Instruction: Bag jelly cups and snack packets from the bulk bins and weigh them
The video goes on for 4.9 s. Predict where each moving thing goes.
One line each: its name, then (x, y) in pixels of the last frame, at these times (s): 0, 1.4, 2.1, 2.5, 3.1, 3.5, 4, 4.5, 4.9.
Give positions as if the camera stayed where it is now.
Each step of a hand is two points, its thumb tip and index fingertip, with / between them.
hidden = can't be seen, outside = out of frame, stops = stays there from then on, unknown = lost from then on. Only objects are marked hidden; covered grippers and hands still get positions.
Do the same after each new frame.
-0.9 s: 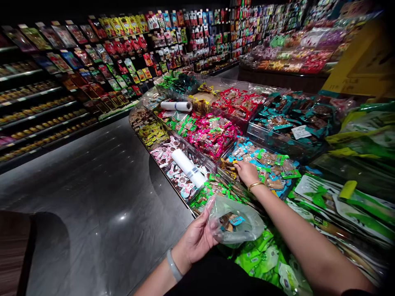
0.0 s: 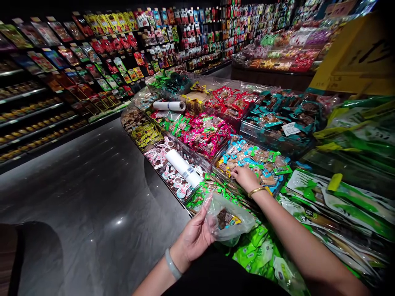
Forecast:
yellow-edged brown snack packet: hidden (245, 181) (241, 175) (234, 201) (230, 218) hidden hidden hidden hidden
yellow-edged brown snack packet: hidden hidden hidden hidden hidden hidden (234, 166) (251, 160) (226, 221)
right hand: (232, 174)/(233, 176) (251, 184)/(249, 183) (243, 176)/(243, 178) (245, 202)/(245, 204) (242, 206)/(239, 206) (245, 175)/(244, 173) (236, 169)/(237, 170) (253, 165)/(251, 162) (232, 221)/(226, 215)

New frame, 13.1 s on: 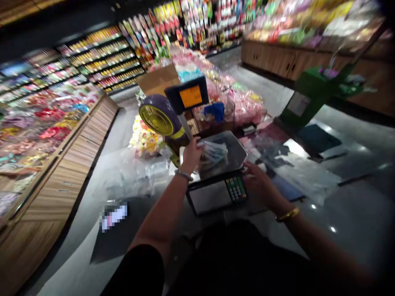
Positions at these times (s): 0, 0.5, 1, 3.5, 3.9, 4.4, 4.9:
clear plastic bag of snacks: (212, 155) (209, 153) (207, 154) (211, 151) (211, 163) (210, 180) (209, 208)
small white price label: hidden hidden hidden hidden (233, 157) (230, 167) (228, 189)
left hand: (202, 146)/(200, 139) (200, 144)/(191, 133) (205, 188)/(194, 172) (204, 144)/(197, 134) unknown
right hand: (245, 180)/(243, 166) (247, 200)/(249, 190) (234, 194)/(244, 185) (243, 166)/(244, 167) (231, 155)/(235, 159) (231, 169)/(235, 171) (230, 184)/(229, 180)

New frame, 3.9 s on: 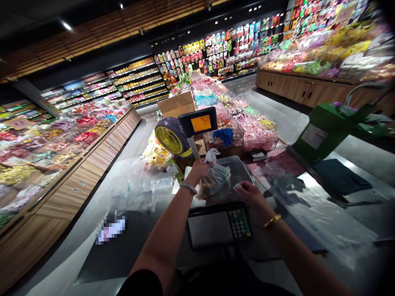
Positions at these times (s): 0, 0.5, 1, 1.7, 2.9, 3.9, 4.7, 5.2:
clear plastic bag of snacks: (214, 190) (210, 210) (205, 245) outside outside outside outside hidden
small white price label: (238, 188) (233, 200) (229, 226) hidden hidden hidden hidden hidden
right hand: (234, 186)/(240, 190) (232, 203)/(238, 205) (231, 221)/(231, 214) outside outside outside unknown

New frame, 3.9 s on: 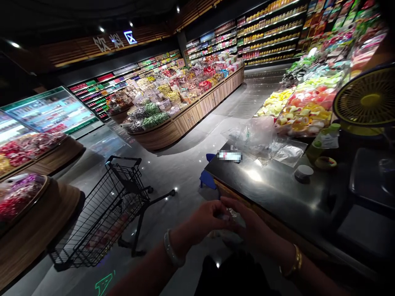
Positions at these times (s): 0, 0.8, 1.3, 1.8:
clear plastic bag of snacks: (231, 226) (137, 219) (88, 201) (81, 169)
left hand: (232, 227)/(226, 219) (138, 202)/(141, 203) (83, 186)/(91, 183) (67, 163)/(65, 164)
right hand: (227, 224)/(223, 199) (138, 199)/(144, 200) (87, 181)/(92, 181) (93, 153)/(96, 155)

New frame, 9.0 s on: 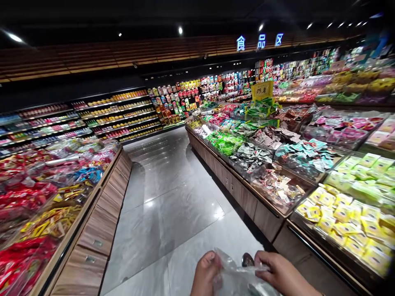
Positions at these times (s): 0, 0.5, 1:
empty clear plastic bag: (239, 278) (237, 180) (229, 150)
left hand: (219, 255)/(219, 268) (218, 174)/(219, 177) (223, 150)/(224, 153)
right hand: (264, 275)/(260, 273) (247, 172)/(248, 174) (236, 146)/(237, 146)

